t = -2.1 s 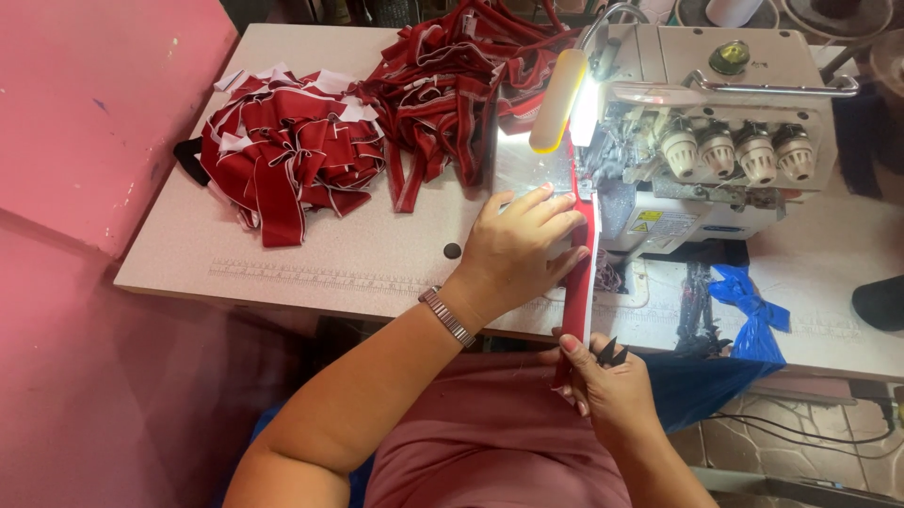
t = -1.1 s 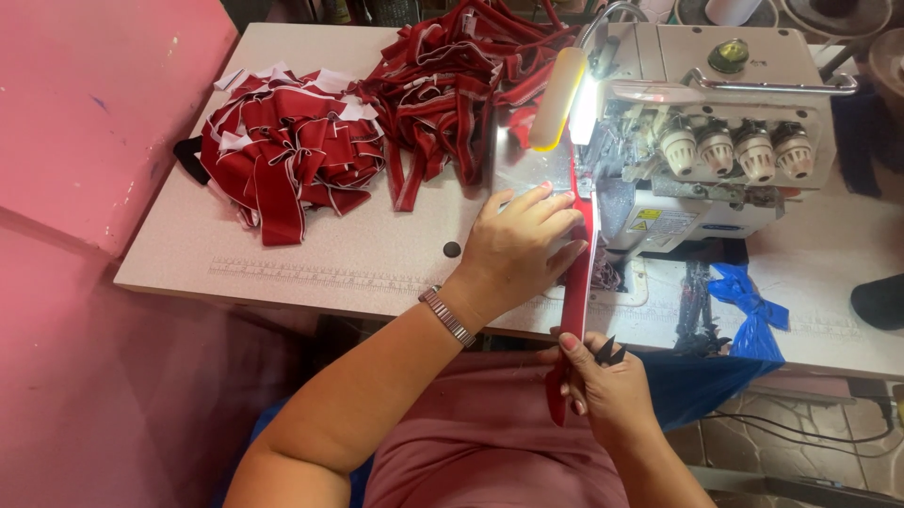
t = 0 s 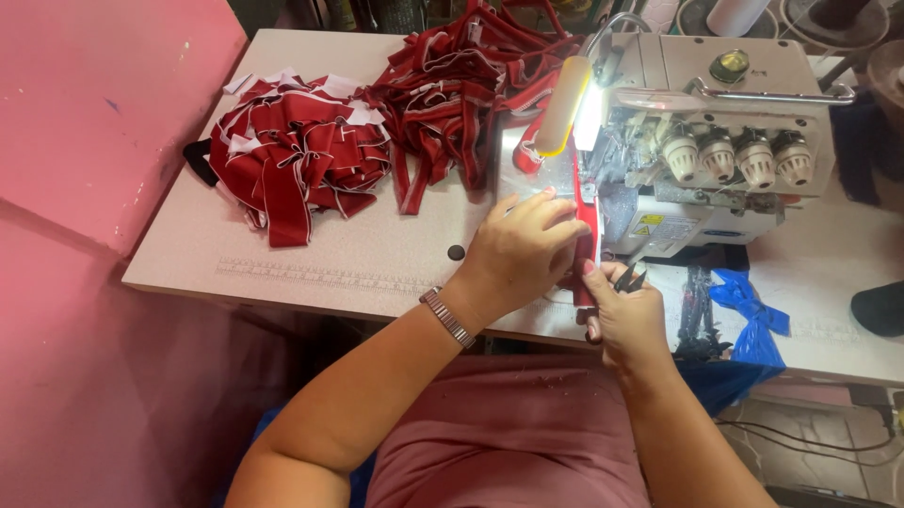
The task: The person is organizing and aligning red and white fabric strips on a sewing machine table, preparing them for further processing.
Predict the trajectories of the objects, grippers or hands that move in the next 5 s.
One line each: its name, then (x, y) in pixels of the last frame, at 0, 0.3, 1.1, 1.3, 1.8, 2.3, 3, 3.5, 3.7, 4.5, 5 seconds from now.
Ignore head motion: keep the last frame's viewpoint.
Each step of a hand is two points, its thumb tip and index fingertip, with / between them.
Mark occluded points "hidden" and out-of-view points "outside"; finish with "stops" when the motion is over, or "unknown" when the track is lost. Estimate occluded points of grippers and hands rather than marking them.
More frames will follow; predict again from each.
red and white fabric strip: (585, 233) (584, 210) (531, 148) stops
red and white fabric strip: hidden hidden hidden hidden (460, 267) (532, 369) (518, 473) (546, 351) (543, 337) (582, 325) (587, 323)
black thread snips: (626, 282) (627, 273) (624, 321) (623, 327) (546, 360) (621, 375) (654, 432) (618, 399) (625, 401) (629, 377) (628, 366)
left hand: (571, 239)/(580, 226) (576, 237)/(580, 226) (476, 197)/(479, 190) (369, 208)/(358, 199) (488, 318)/(486, 321) (484, 303)/(500, 298) (523, 436)/(507, 449) (487, 296)/(490, 287) (485, 265)/(482, 255) (573, 206)/(584, 203) (590, 241)/(581, 218)
right hand: (587, 259)/(579, 271) (591, 250)/(581, 259) (592, 299)/(578, 300) (589, 302)/(576, 308) (544, 305)/(504, 323) (585, 396)/(588, 393) (608, 457)/(595, 409) (560, 387)/(556, 377) (575, 379)/(563, 376) (584, 354)/(579, 359) (587, 343)/(583, 350)

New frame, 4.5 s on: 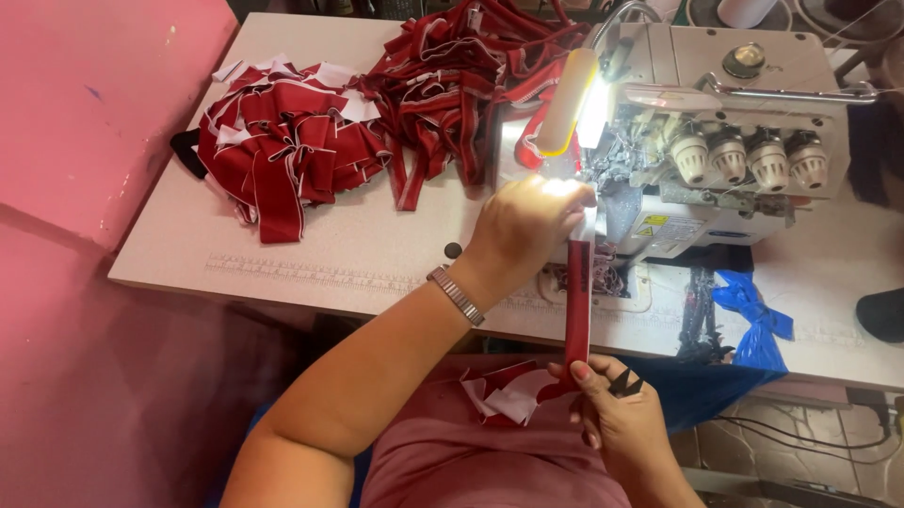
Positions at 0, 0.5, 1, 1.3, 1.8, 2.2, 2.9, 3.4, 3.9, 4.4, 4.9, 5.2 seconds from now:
red and white fabric strip: (530, 145) (530, 145) (530, 145) (530, 145) (530, 145) (496, 34) (437, 73) stops
red and white fabric strip: (576, 332) (581, 329) (576, 330) (581, 323) (578, 302) (583, 324) (576, 356) (582, 345) (576, 350) (570, 303) (569, 350) (571, 350)
black thread snips: (623, 385) (623, 373) (621, 369) (628, 364) (622, 355) (617, 384) (621, 397) (625, 407) (610, 418) (607, 325) (601, 438) (594, 453)
left hand: (569, 209)/(580, 206) (586, 246)/(577, 222) (589, 243)/(574, 235) (586, 244)/(571, 238) (539, 99)/(541, 43) outside (576, 402)/(579, 381) (575, 380)/(516, 379) (591, 262)/(579, 243) (576, 253)/(577, 236) stops
right hand: (578, 361)/(573, 365) (582, 349)/(578, 355) (573, 351)/(580, 348) (578, 340)/(585, 340) (571, 343)/(579, 328) (575, 372)/(571, 386) (545, 452)/(581, 481) (574, 387)/(567, 400) (561, 395)/(566, 420) (549, 304)/(550, 325) (557, 421)/(555, 441) (546, 437)/(537, 448)

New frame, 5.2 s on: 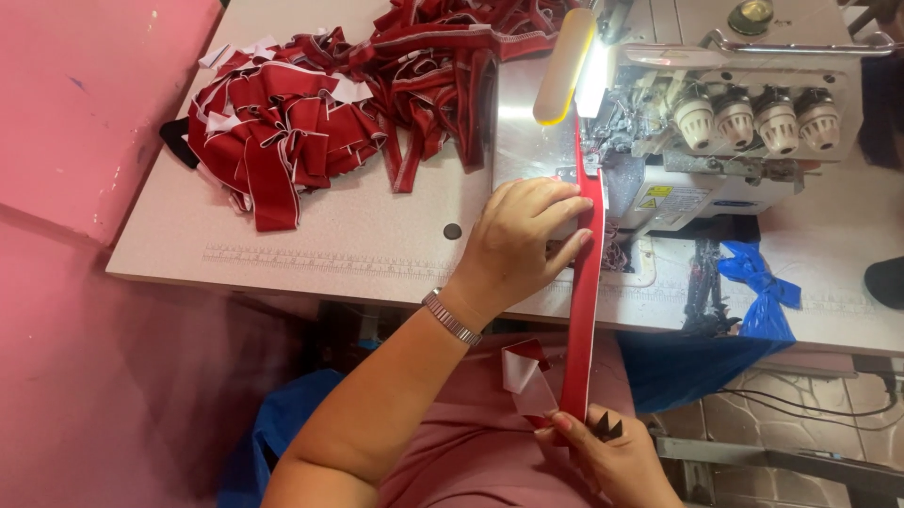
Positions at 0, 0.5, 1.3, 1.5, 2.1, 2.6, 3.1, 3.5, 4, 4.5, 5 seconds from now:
red and white fabric strip: (581, 325) (580, 317) (581, 275) (583, 294) (584, 308) (585, 275) (573, 296) (579, 313) (585, 307) (581, 284) (586, 236)
black thread snips: (606, 428) (606, 403) (612, 331) (614, 391) (620, 398) (620, 310) (624, 351) (628, 385) (627, 407) (623, 335) (623, 295)
left hand: (586, 231)/(585, 207) (587, 234)/(585, 209) (567, 258)/(564, 238) (566, 329)/(553, 295) (585, 242)/(584, 223) (584, 244)/(584, 217) (572, 354)/(566, 327) (583, 391)/(582, 387) (587, 237)/(580, 216) (585, 227)/(573, 227) (579, 232)/(577, 219)
right hand: (557, 413)/(548, 424) (556, 387)/(560, 411) (560, 314)/(561, 338) (569, 376)/(569, 402) (573, 381)/(588, 407) (575, 292)/(574, 318) (546, 413)/(568, 425) (585, 368)/(577, 368) (578, 389)/(581, 409) (573, 321)/(581, 341) (570, 278)/(567, 290)

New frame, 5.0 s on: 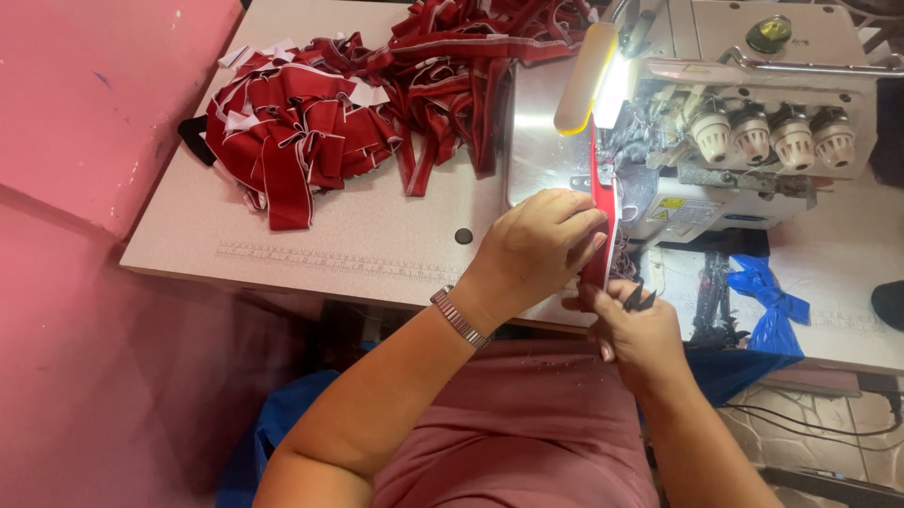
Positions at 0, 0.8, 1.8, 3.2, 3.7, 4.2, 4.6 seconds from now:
red and white fabric strip: (602, 240) (602, 195) (495, 117) stops
red and white fabric strip: (287, 195) (287, 195) (287, 195) (501, 393) (489, 383) (550, 375) (614, 473)
black thread snips: (637, 299) (648, 248) (657, 321) (604, 349) (582, 373) (678, 436) (679, 429)
left hand: (596, 235)/(594, 222) (601, 230)/(594, 218) (331, 201)/(320, 189) (490, 323)/(454, 278) (473, 367)/(473, 361) (486, 287)/(504, 276) (588, 453)/(614, 467)
right hand: (584, 280)/(580, 293) (606, 227)/(593, 234) (618, 299)/(605, 305) (562, 341)/(553, 338) (536, 371)/(530, 359) (628, 449)/(610, 424) (583, 500)/(593, 411)

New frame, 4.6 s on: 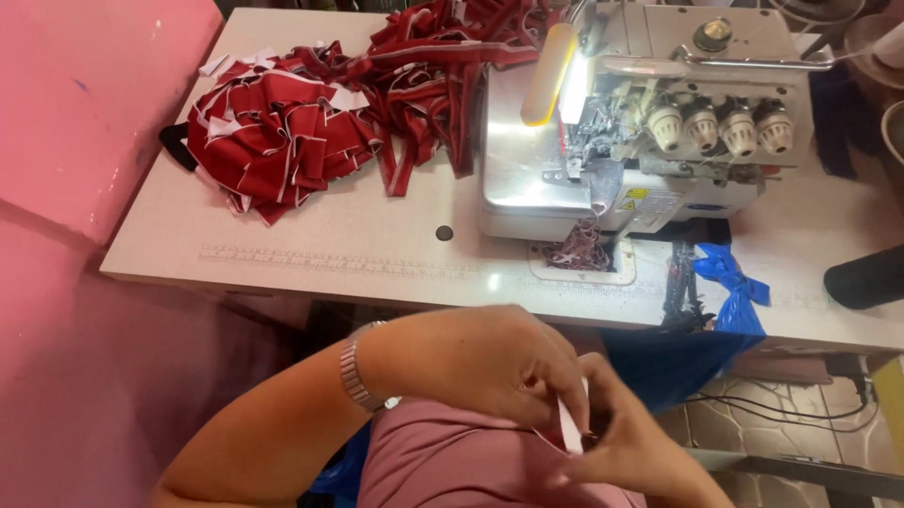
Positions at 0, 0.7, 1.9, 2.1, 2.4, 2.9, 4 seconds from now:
red and white fabric strip: (568, 423) (581, 317) (604, 335) (577, 312) (572, 297) (582, 287) (572, 284)
black thread snips: (649, 410) (649, 397) (663, 414) (628, 380) (613, 363) (608, 356) (599, 334)
left hand: (554, 422)/(578, 432) (515, 263)/(514, 250) (564, 254)/(562, 228) (541, 215)/(546, 185) (560, 195)/(562, 170) (580, 190)/(579, 172) (579, 210)/(568, 196)
right hand: (557, 477)/(566, 393) (602, 379)/(606, 370) (597, 395)/(601, 366) (574, 364)/(571, 364) (564, 347)/(559, 349) (566, 335)/(561, 349) (557, 321)/(553, 323)

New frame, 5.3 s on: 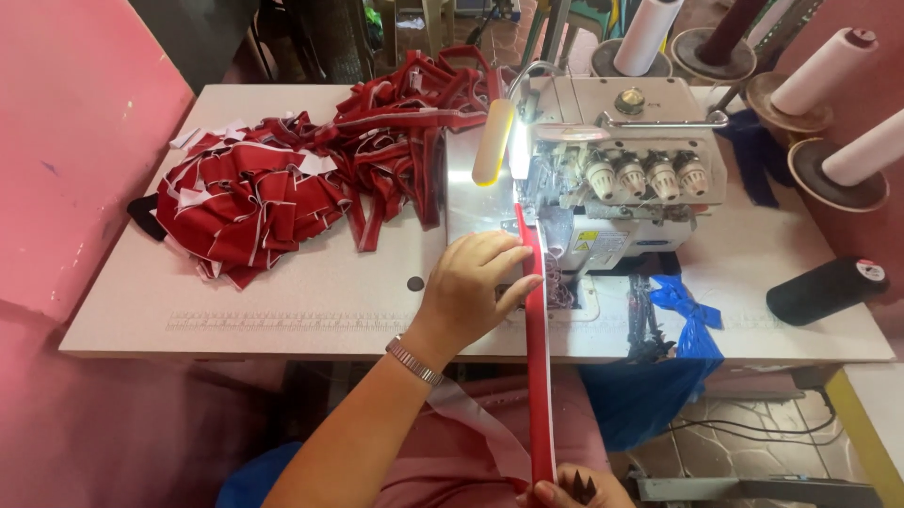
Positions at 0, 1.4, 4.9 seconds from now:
red and white fabric strip: (540, 374) (529, 315) (519, 315)
black thread snips: (582, 488) (565, 357) hidden
left hand: (538, 279)/(527, 254) (529, 280)/(523, 252) (525, 389)/(524, 393)
right hand: (534, 481)/(528, 488) (521, 350)/(524, 367) unknown

